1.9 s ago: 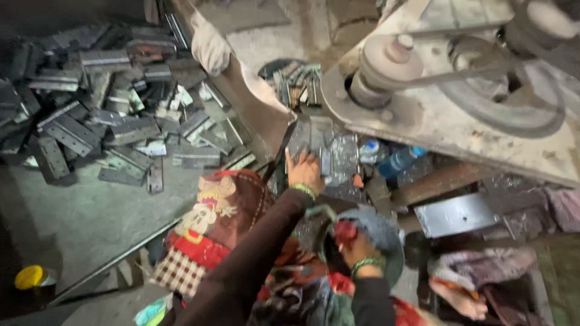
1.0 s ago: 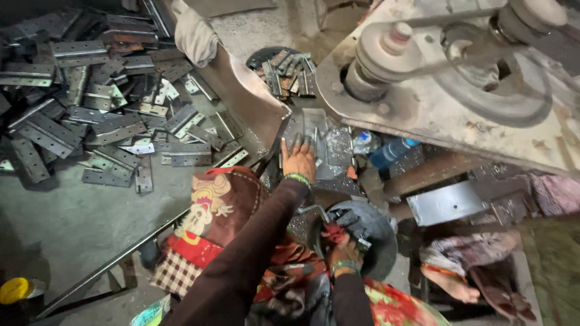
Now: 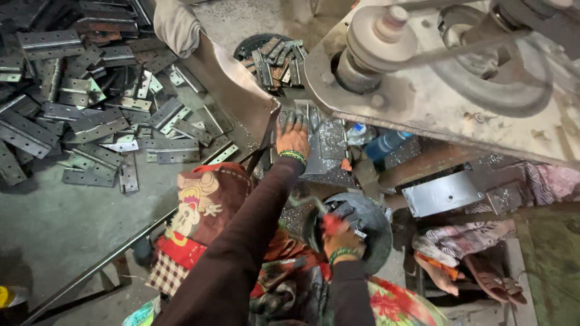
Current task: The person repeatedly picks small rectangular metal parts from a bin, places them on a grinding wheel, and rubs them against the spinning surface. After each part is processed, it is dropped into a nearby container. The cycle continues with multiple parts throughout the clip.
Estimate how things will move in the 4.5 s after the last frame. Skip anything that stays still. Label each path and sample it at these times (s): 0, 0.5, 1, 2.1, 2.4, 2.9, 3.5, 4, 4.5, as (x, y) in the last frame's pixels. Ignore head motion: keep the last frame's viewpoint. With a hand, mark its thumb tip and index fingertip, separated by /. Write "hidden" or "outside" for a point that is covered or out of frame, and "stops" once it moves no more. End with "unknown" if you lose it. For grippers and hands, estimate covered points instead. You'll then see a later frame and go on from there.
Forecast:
crank handle wrapped in red cloth: (331, 222) (336, 227) (338, 242) (328, 235) (327, 234) (332, 227) (329, 233) (333, 235) (332, 242)
steel hinge: hidden (320, 183) (333, 172) (297, 161) (300, 147) (299, 136) (299, 126) (302, 112) hidden
left hand: (305, 132)/(305, 121) (320, 182)/(311, 159) (327, 187)/(334, 170) (304, 180)/(303, 160) (305, 160)/(305, 148) (301, 155)/(301, 140) (304, 150)/(303, 138) (313, 166)/(306, 145) (186, 175)/(188, 153)
right hand: (323, 237)/(341, 228) (335, 246)/(351, 234) (330, 259)/(346, 245) (323, 250)/(340, 233) (324, 248)/(346, 234) (327, 248)/(346, 232) (324, 244)/(341, 233) (332, 251)/(348, 237) (326, 260)/(345, 242)

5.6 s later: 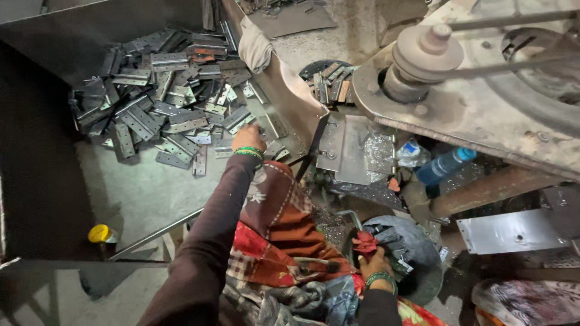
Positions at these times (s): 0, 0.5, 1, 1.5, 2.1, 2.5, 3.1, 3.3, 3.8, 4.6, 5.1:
crank handle wrapped in red cloth: (363, 241) (361, 239) (362, 238) (370, 225) (369, 224) (361, 233) (365, 226) (362, 227) (367, 221) (365, 241) (365, 240)
steel hinge: (268, 148) (261, 133) (342, 153) (341, 150) (339, 149) (337, 148) (339, 138) (342, 130) (346, 119) hidden hidden
steel hinge: hidden hidden hidden hidden hidden hidden hidden hidden hidden (363, 182) (356, 169)
left hand: (261, 137)/(259, 128) (259, 141)/(258, 133) (334, 159)/(348, 153) (346, 167)/(344, 155) (341, 162)/(341, 152) (339, 165)/(340, 155) (340, 153)/(341, 143) (344, 144)/(345, 139) (348, 133)/(349, 130) (344, 192)/(353, 182) (361, 188)/(362, 174)
right hand: (359, 257)/(379, 246) (357, 253)/(376, 243) (358, 254)/(376, 246) (360, 246)/(380, 238) (362, 244)/(382, 238) (351, 245)/(374, 234) (355, 241)/(375, 232) (358, 239)/(378, 233) (357, 240)/(374, 232) (362, 254)/(379, 241) (361, 252)/(377, 239)

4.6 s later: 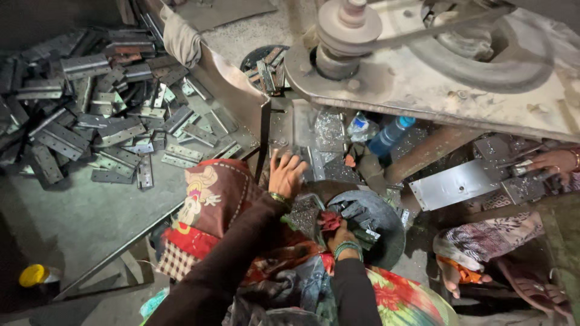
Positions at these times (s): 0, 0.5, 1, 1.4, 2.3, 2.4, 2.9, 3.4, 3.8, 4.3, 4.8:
crank handle wrapped in red cloth: (328, 220) (328, 220) (324, 210) (324, 201) (317, 212) (320, 212) (317, 213) (317, 210) (318, 207) (323, 200) (322, 208)
steel hinge: (314, 163) (305, 151) (287, 134) (281, 133) (280, 126) (280, 124) (281, 118) (279, 115) (279, 111) (282, 106) (279, 104)
left hand: (298, 176)/(305, 165) (314, 170)/(312, 155) (300, 152)/(292, 135) (292, 148)/(287, 133) (285, 148)/(285, 138) (285, 149)/(284, 138) (284, 139)/(285, 131) (282, 139)/(284, 132) (284, 138)/(285, 128) (287, 132)/(287, 121) (289, 138)/(286, 127)
right hand: (327, 234)/(342, 218) (326, 232)/(340, 216) (330, 222)/(343, 207) (320, 224)/(335, 214) (314, 225)/(336, 205) (313, 225)/(335, 207) (318, 225)/(335, 211) (317, 221)/(333, 208) (317, 220)/(339, 204) (315, 220)/(336, 209) (318, 224)/(336, 210)

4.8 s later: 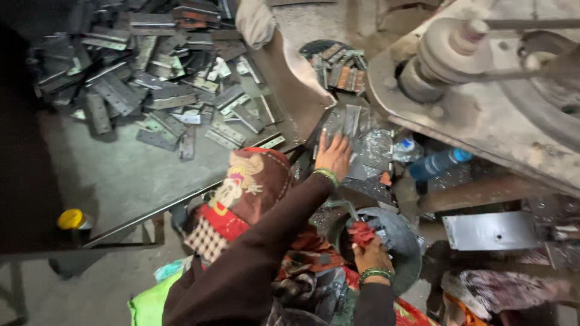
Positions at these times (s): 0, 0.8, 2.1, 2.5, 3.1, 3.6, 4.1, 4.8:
steel hinge: (248, 119) (252, 117) hidden (324, 155) (341, 157) (339, 150) (343, 142) (349, 123)
steel hinge: hidden hidden hidden (332, 162) (363, 174) hidden hidden hidden
left hand: (350, 157)/(349, 144) (243, 117)/(258, 101) (239, 130)/(241, 114) (307, 154)/(321, 143) (347, 180)/(348, 158) (341, 162)/(345, 150) (345, 157)/(347, 146) (349, 142)/(352, 130)

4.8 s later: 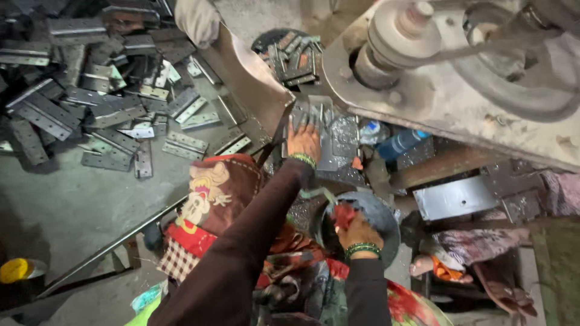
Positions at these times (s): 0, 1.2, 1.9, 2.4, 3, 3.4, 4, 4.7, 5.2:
crank handle wrapped in red cloth: (343, 214) (339, 230) (339, 218) (341, 216) (335, 224) (342, 212) (343, 211) (331, 221) (338, 221)
steel hinge: hidden (338, 157) (315, 142) (310, 143) (311, 133) (309, 130) (313, 123) (315, 108) (316, 99)
left hand: (315, 137)/(317, 124) (340, 166)/(338, 154) (326, 164)/(318, 142) (317, 167)/(314, 150) (315, 153)/(313, 141) (310, 155)/(311, 140) (317, 144)/(315, 129) (317, 141)/(318, 124) (316, 148)/(315, 128)
right hand: (336, 233)/(356, 218) (337, 247)/(350, 232) (338, 236)/(356, 219) (334, 235)/(354, 223) (337, 233)/(355, 219) (335, 234)/(354, 220) (336, 236)/(356, 219) (330, 233)/(355, 217) (339, 237)/(354, 226)

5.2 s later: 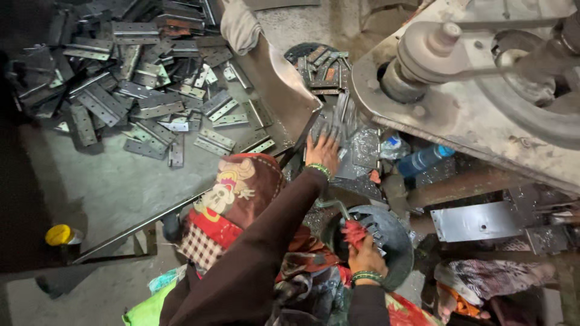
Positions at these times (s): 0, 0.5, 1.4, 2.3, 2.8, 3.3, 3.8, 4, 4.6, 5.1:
steel hinge: (260, 146) (266, 138) (327, 161) (329, 151) (331, 147) (332, 140) (333, 134) (333, 129) (335, 114) hidden
left hand: (339, 156)/(339, 136) (284, 143)/(270, 136) (329, 177)/(342, 168) (339, 174)/(337, 149) (339, 169)/(335, 147) (338, 162)/(337, 141) (332, 151)/(336, 141) (334, 148)/(337, 135) (339, 146)/(343, 122) (338, 193)/(337, 177)
right hand: (353, 247)/(369, 238) (346, 253)/(364, 240) (344, 257)/(361, 247) (354, 244)/(372, 234) (351, 246)/(370, 236) (347, 246)/(370, 231) (344, 243)/(364, 235) (349, 244)/(366, 228) (341, 238)/(362, 231) (350, 247)/(370, 236)

